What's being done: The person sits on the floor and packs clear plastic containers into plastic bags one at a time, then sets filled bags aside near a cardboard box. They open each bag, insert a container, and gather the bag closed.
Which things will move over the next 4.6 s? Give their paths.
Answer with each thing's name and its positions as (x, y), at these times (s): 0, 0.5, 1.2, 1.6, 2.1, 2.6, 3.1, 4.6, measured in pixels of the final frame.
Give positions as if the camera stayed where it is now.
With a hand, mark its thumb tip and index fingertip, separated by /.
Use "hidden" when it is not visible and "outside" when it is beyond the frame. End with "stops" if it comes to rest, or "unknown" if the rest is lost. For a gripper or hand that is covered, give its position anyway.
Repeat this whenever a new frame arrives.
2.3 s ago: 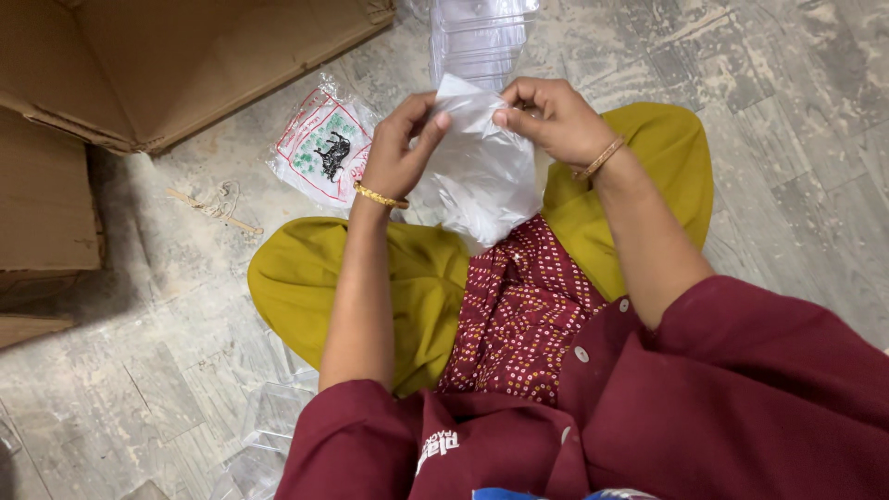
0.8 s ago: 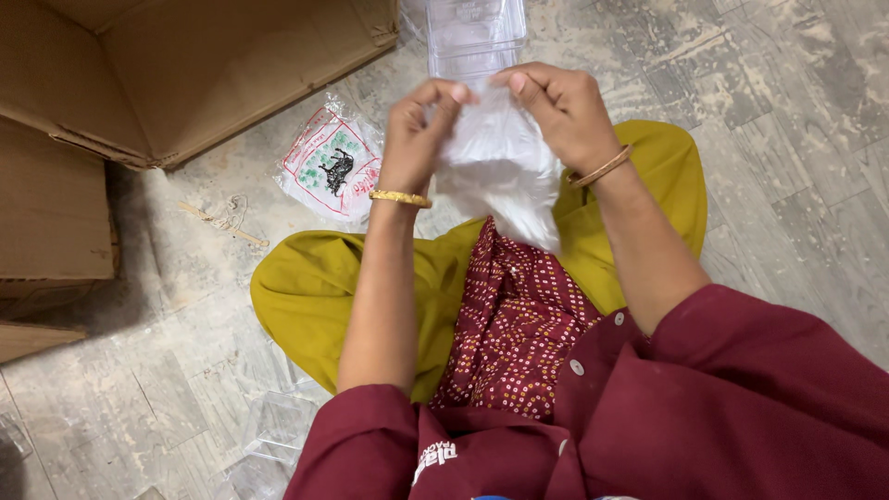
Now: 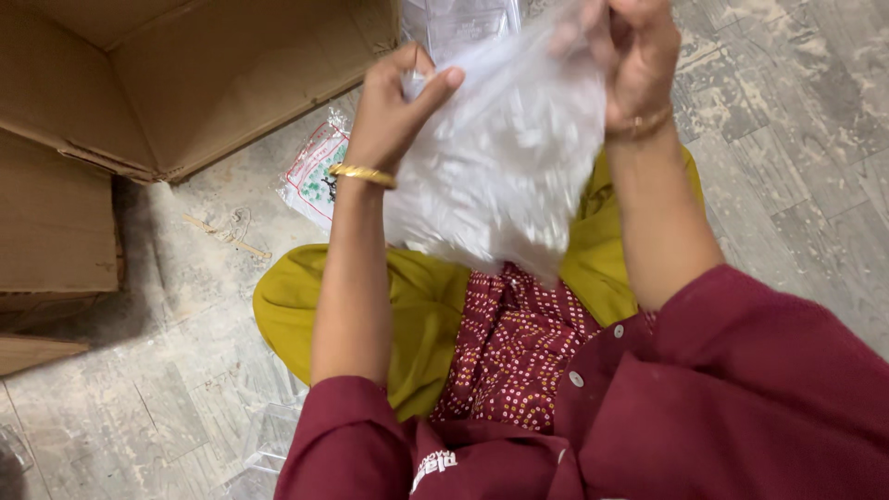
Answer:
bunch of clear plastic bags: (465, 208) (453, 170) (459, 197) (458, 234) (466, 224) (480, 213) (489, 208) (500, 164)
clear bag with plastic container: (507, 132) (475, 34) (526, 81) (544, 172) hidden hidden hidden hidden
left hand: (444, 66)/(420, 84) (415, 22)/(413, 17) (440, 64)/(431, 52) (467, 125)/(447, 108) (443, 133)/(463, 149) (470, 147)/(474, 138) (465, 141)/(475, 149) (430, 54)/(442, 61)

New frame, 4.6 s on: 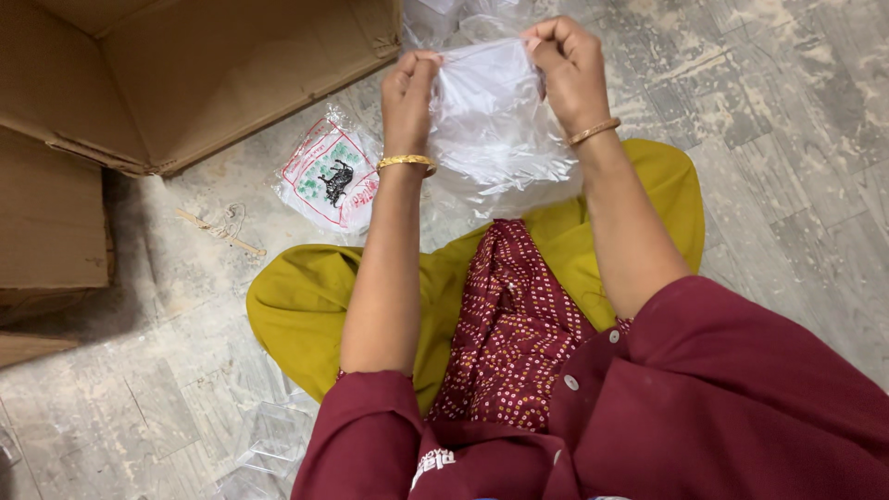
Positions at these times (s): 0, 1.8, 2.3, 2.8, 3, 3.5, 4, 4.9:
bunch of clear plastic bags: (500, 167) (475, 242) (478, 238) (472, 223) (472, 216) (464, 222) (471, 223) (499, 240)
left hand: (432, 53)/(444, 61) (427, 169)/(439, 162) (425, 166)/(443, 158) (416, 170)/(426, 154) (443, 182)/(439, 161) (440, 177)/(431, 173) (442, 175)/(452, 182) (451, 149)/(434, 155)

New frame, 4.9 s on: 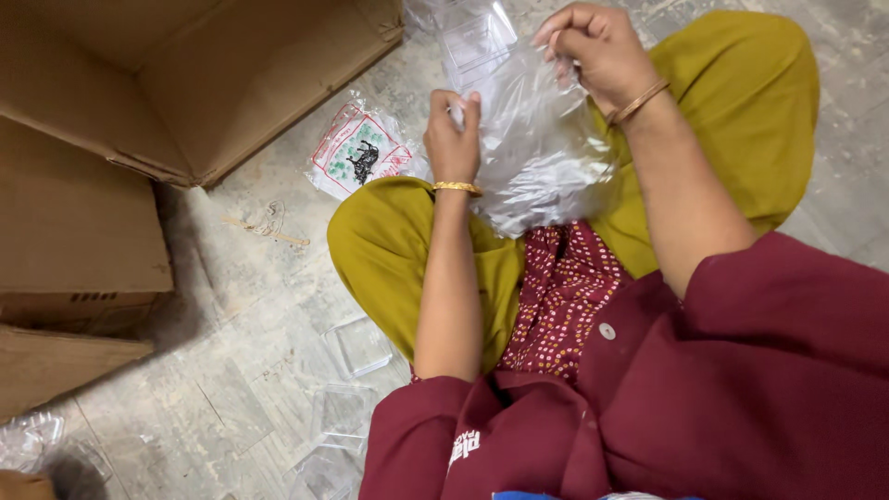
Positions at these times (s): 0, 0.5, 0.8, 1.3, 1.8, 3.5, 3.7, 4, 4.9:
bunch of clear plastic bags: (535, 174) (463, 151) (481, 134) (488, 165) (477, 155) (472, 182) (474, 173) (470, 180) (485, 174)
stack of clear plastic containers: (476, 44) (476, 44) (476, 44) (476, 44) (476, 44) (476, 44) (476, 44) (478, 57) (503, 112)
clear bag with plastic container: (535, 125) (475, 43) (475, 48) (484, 87) (523, 111) hidden hidden hidden hidden
left hand: (474, 95)/(459, 106) (427, 25)/(419, 13) outside/(431, 14) (433, 49)/(437, 46) (461, 49)/(458, 48) (446, 121)/(450, 124) (442, 111)/(449, 115) (445, 106)/(453, 119) (418, 108)/(454, 116)
right hand: (551, 40)/(539, 41) outside outside (505, 22)/(502, 14) (524, 29)/(487, 68) unknown

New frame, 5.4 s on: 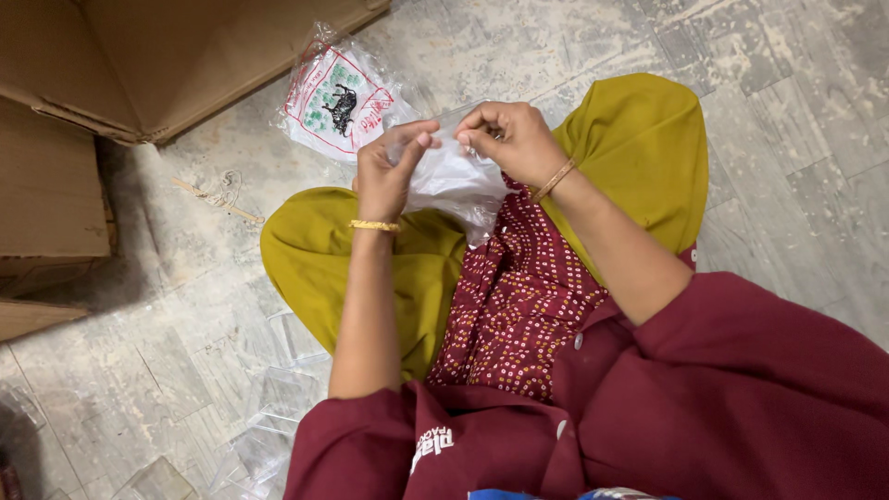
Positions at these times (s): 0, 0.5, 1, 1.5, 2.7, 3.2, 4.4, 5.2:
bunch of clear plastic bags: (456, 183) (473, 187) (482, 200) (471, 215) (472, 184) (472, 189) (486, 194) (473, 218)
clear bag with plastic container: hidden (479, 164) (467, 143) (475, 148) hidden hidden hidden hidden
clear bag with plastic container: hidden hidden hidden hidden hidden hidden (466, 139) (464, 174)
left hand: (425, 137)/(430, 127) (427, 142)/(421, 157) (421, 105)/(420, 105) (423, 131)/(423, 107) (438, 114)/(448, 102) (444, 120)/(450, 127) (429, 99)/(436, 99) (434, 97)/(435, 92)
right hand: (465, 135)/(462, 134) (529, 110)/(521, 124) (500, 81)/(489, 76) (496, 105)/(495, 104) outside (470, 124)/(464, 125) (481, 79)/(469, 70) (455, 112)/(440, 121)

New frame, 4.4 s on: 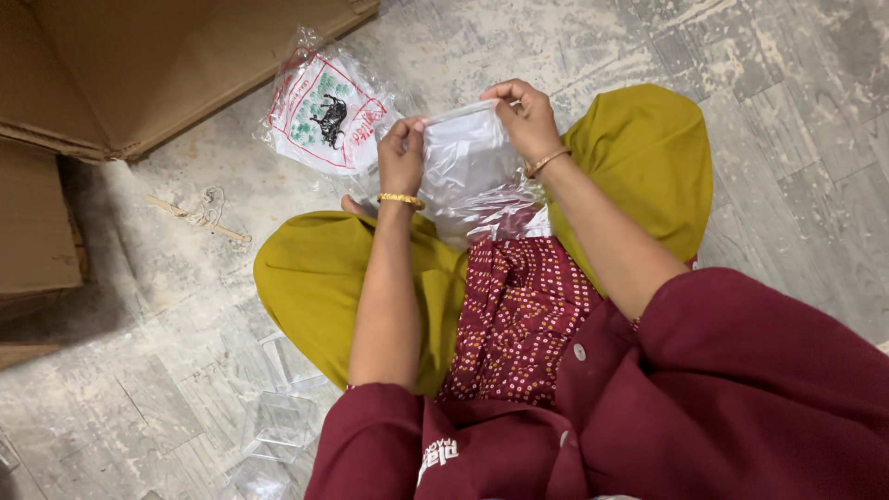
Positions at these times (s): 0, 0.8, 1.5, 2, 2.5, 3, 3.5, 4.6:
bunch of clear plastic bags: (486, 208) (475, 234) (459, 176) (459, 187) (488, 163) (472, 181) (482, 170) hidden
clear bag with plastic container: (465, 153) (467, 193) hidden hidden hidden hidden hidden hidden
left hand: (425, 112)/(432, 111) (432, 110)/(432, 105) (420, 104)/(439, 97) (449, 124)/(458, 122) (456, 132)/(450, 154) (424, 139)/(416, 145) (428, 125)/(425, 132) (433, 110)/(436, 107)
right hand: (482, 92)/(470, 84) (458, 131)/(440, 138) (480, 36)/(464, 30) (462, 126)/(457, 127) (536, 75)/(525, 93) (465, 133)/(453, 124) (467, 102)/(458, 108) outside

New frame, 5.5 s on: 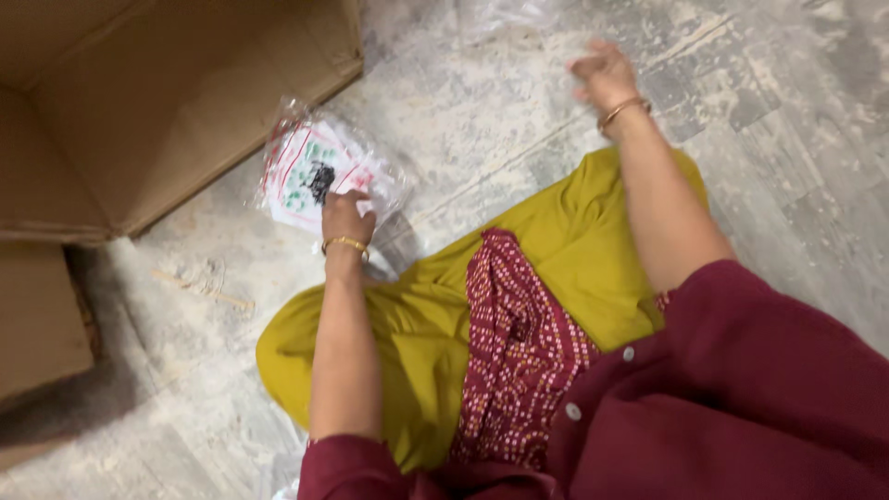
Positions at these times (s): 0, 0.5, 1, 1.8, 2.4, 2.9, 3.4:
tall stack of clear plastic containers: hidden outside outside (538, 72) (467, 120) (459, 135) (459, 135)
crumpled bunch of clear plastic bags: hidden hidden hidden hidden (361, 187) (469, 287) (472, 287)
left hand: (377, 204)/(371, 182) (368, 189)/(357, 174) (367, 190)/(359, 182) (363, 192)/(370, 175) (342, 180)/(333, 178) (449, 369)/(451, 360) (418, 223)/(419, 214)
right hand: (565, 47)/(581, 20) outside outside (509, 99)/(575, 27) (449, 189)/(492, 114) (477, 214)/(445, 228) (460, 273)/(447, 251)

